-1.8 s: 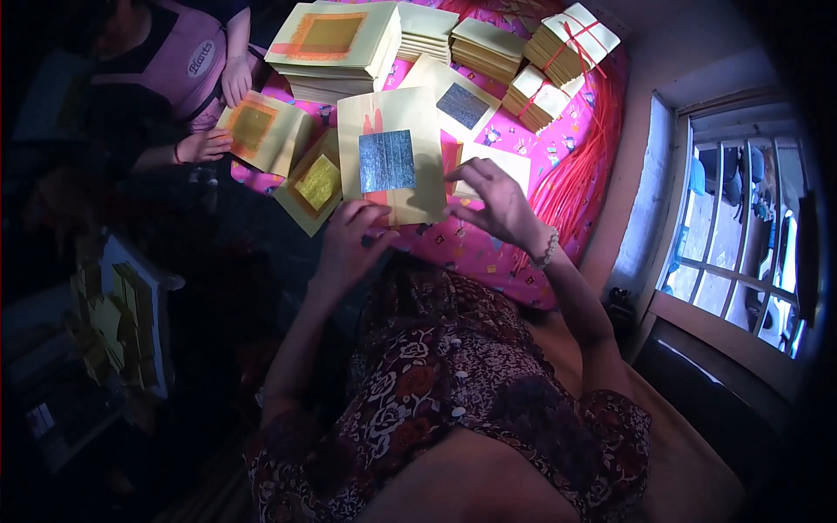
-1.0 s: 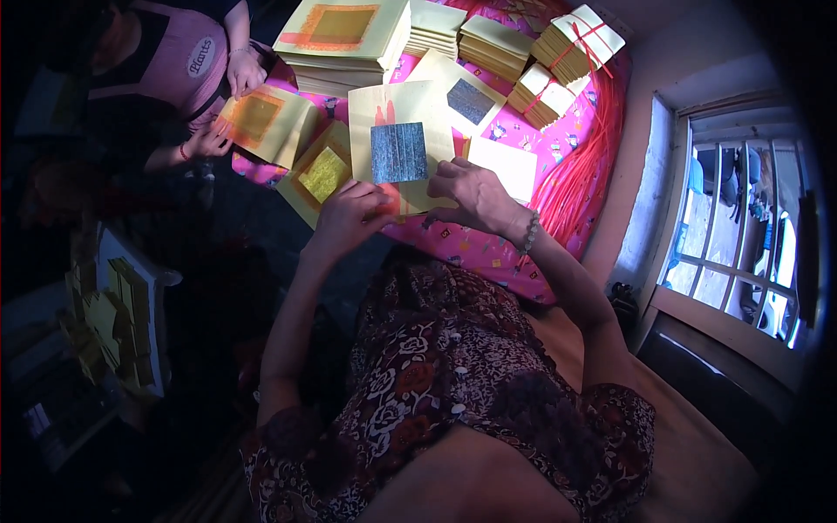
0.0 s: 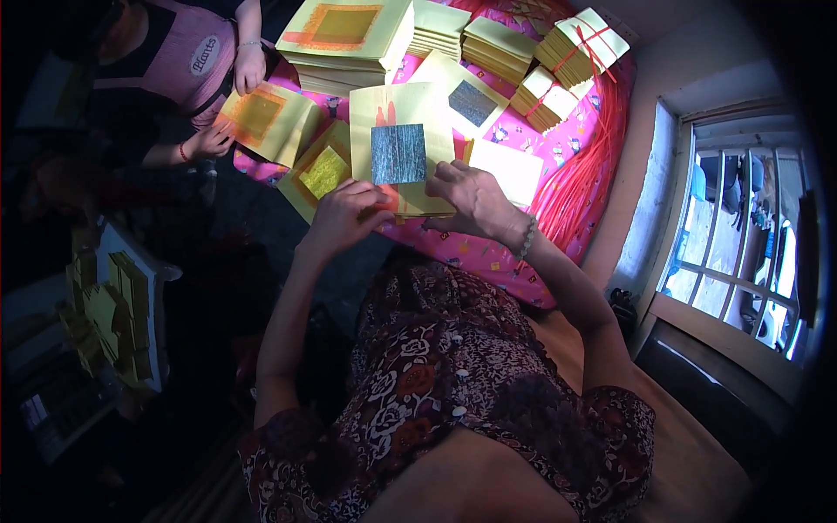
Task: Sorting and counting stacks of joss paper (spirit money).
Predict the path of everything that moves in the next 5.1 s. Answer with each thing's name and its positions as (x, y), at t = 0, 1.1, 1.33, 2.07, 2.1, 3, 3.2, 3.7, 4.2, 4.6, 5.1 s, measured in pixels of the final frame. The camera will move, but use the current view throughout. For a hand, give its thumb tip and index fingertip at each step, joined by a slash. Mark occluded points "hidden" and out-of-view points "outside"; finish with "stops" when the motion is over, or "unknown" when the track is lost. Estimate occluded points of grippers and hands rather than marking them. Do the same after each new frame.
bunch of yellow joss paper with silver foil: (399, 150) (401, 114) (401, 118) (401, 120) (402, 120) (402, 122) (403, 120) (406, 118) (401, 114) (402, 116) (395, 112)
left hand: (388, 217)/(386, 201) (370, 133)/(346, 105) (370, 134)/(347, 107) (369, 137)/(365, 124) (368, 137)/(366, 125) (372, 134)/(366, 126) (373, 138)/(375, 125) (405, 147)/(386, 133) (400, 147)/(381, 126) (387, 142)/(371, 122) (358, 136)/(353, 127)
right hand: (437, 217)/(436, 193) (437, 134)/(459, 140) (436, 142)/(459, 148) (436, 142)/(459, 147) (436, 142)/(459, 147) (436, 141)/(459, 146) (439, 136)/(462, 130) (440, 145)/(441, 137) (412, 152)/(421, 145) (414, 151)/(420, 135) (409, 148)/(410, 134)

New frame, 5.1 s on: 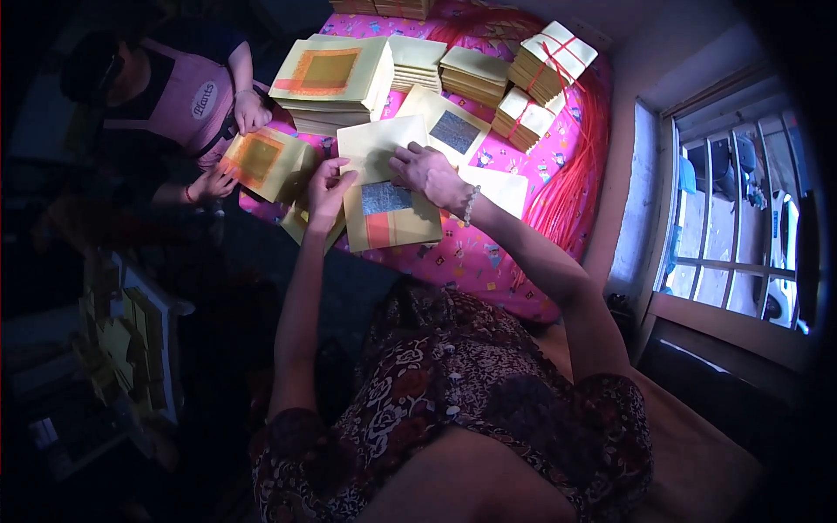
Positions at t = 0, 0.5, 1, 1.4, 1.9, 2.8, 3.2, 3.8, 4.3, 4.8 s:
bunch of yellow joss paper with silver foil: (381, 148) (389, 144) (499, 153) (489, 194) (488, 194) (489, 196) (489, 195) (480, 190) stops
left hand: (349, 173)/(344, 165) (363, 151)/(367, 156) (494, 213)/(485, 191) (479, 252)/(479, 216) (478, 242)/(478, 220) (467, 238)/(474, 207) (472, 228)/(478, 204) (430, 261)/(426, 242) (383, 249)/(376, 232) (380, 248)/(378, 235)
right hand: (395, 180)/(395, 167) (403, 176)/(404, 166) (525, 173)/(519, 173) (512, 205)/(512, 204) (509, 208)/(514, 205) (509, 212)/(519, 212) (510, 208)/(519, 210) (459, 213)/(463, 191) (424, 244)/(424, 219) (424, 234)/(431, 223)

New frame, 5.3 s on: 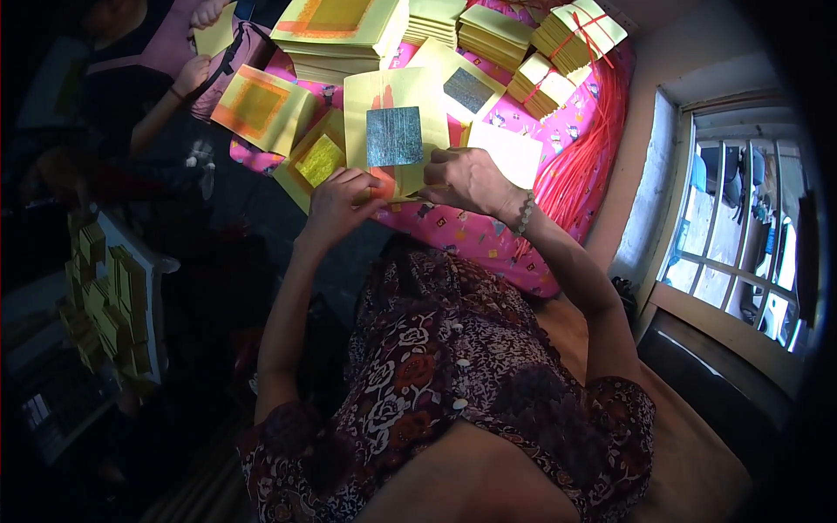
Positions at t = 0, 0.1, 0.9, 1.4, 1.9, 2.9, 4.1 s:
bunch of yellow joss paper with silver foil: (395, 135) (395, 135) (393, 133) (396, 134) (382, 102) (374, 68) (398, 137)
left hand: (380, 202)/(375, 188) (381, 201)/(375, 188) (382, 196)/(376, 182) (382, 198)/(378, 182) (358, 119)/(342, 96) (332, 68)/(329, 58) (367, 150)/(353, 142)
right hand: (429, 193)/(434, 178) (429, 193)/(434, 178) (425, 195)/(428, 169) (430, 190)/(436, 172) (431, 108)/(435, 96) (430, 58)/(431, 47) (435, 138)/(459, 146)

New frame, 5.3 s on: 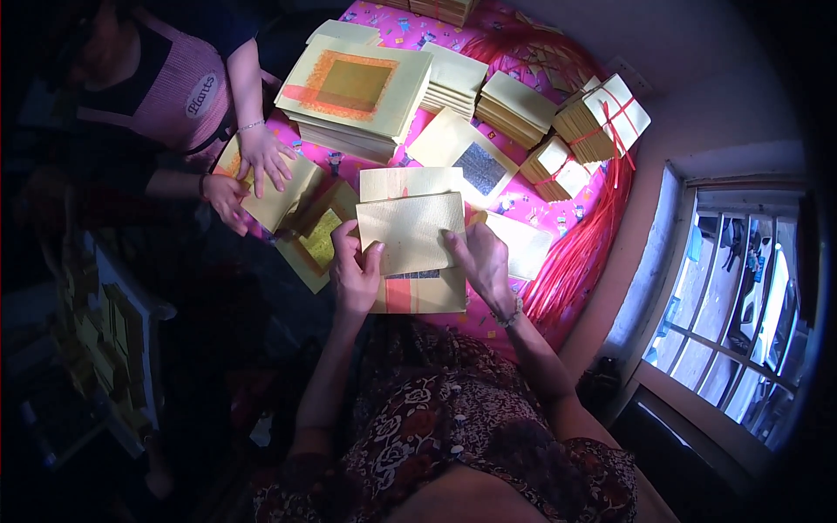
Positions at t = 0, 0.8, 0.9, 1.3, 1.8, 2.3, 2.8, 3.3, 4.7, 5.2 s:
bunch of yellow joss paper with silver foil: (411, 233) (411, 230) (409, 230) (411, 228) (412, 225) (415, 227) (408, 224) (411, 217) (502, 236) (496, 240)
left hand: (379, 245)/(357, 223) (379, 241)/(369, 231) (380, 244)/(380, 234) (404, 254)/(391, 235) (403, 253)/(393, 236) (392, 256)/(390, 236) (368, 258)/(375, 244) (377, 261)/(378, 257) (485, 292)/(493, 260) (482, 287)/(486, 263)
right hand: (448, 235)/(467, 247) (447, 234)/(465, 235) (446, 233)/(465, 232) (451, 229)/(468, 222) (422, 259)/(434, 255) (427, 255)/(441, 252) (417, 258)/(428, 240) (422, 255)/(420, 246) (523, 247)/(525, 242) (518, 249)/(525, 243)

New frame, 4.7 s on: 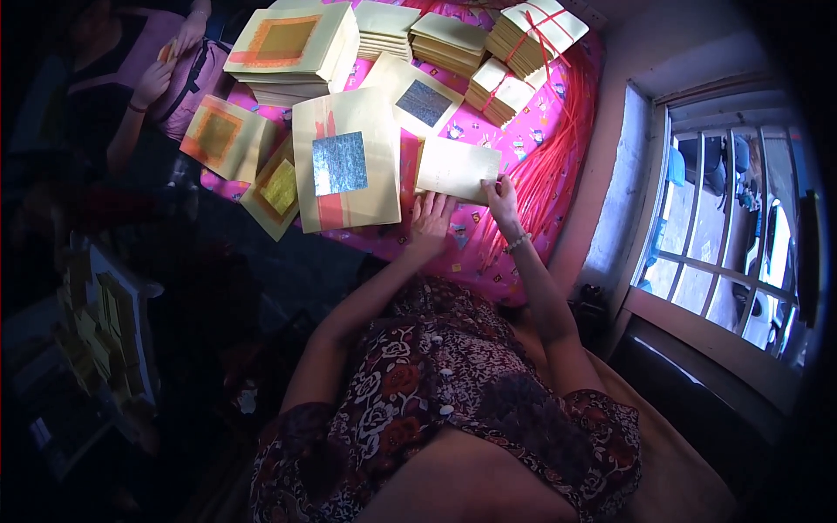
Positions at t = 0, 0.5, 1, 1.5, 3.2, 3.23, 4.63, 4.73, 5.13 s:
left hand: (449, 230)/(451, 194) (445, 224)/(444, 197) (441, 214)/(446, 191) (441, 215)/(444, 188) (335, 231)/(327, 206) unknown
right hand: (483, 179)/(486, 176) (479, 182)/(486, 177) (481, 182)/(490, 178) (481, 181)/(498, 176) (381, 222)/(380, 193) (381, 222)/(380, 193) (378, 218)/(382, 192) (378, 218)/(382, 192) (382, 204)/(382, 188)

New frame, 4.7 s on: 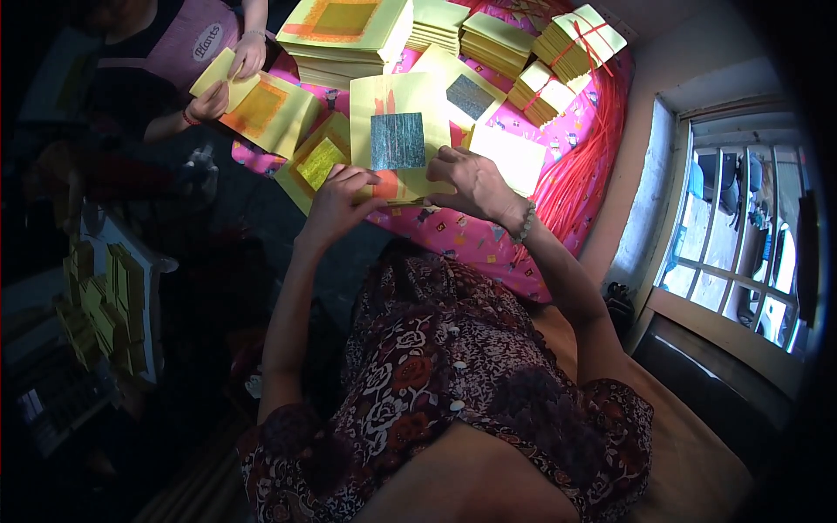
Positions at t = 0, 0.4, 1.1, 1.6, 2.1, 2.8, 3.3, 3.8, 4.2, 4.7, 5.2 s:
bunch of yellow joss paper with silver foil: (399, 139) (400, 137) (398, 136) (401, 118) (403, 127) (404, 128) (402, 122) (401, 118) stops
left hand: (382, 204)/(375, 184) (379, 197)/(377, 171) (368, 157)/(368, 143) (372, 126)/(356, 119) (371, 127)/(351, 114) (371, 124)/(349, 111) (373, 116)/(359, 110) (400, 135)/(382, 127) (403, 139)/(383, 127) (401, 134)/(381, 124) (370, 139)/(358, 132)
right hand: (431, 199)/(436, 174) (436, 185)/(437, 170) (441, 163)/(441, 143) (434, 119)/(453, 129) (435, 120)/(454, 127) (437, 119)/(455, 125) (438, 118)/(456, 117) (432, 128)/(442, 123) (426, 136)/(441, 132) (415, 135)/(426, 129) (412, 133)/(423, 127)

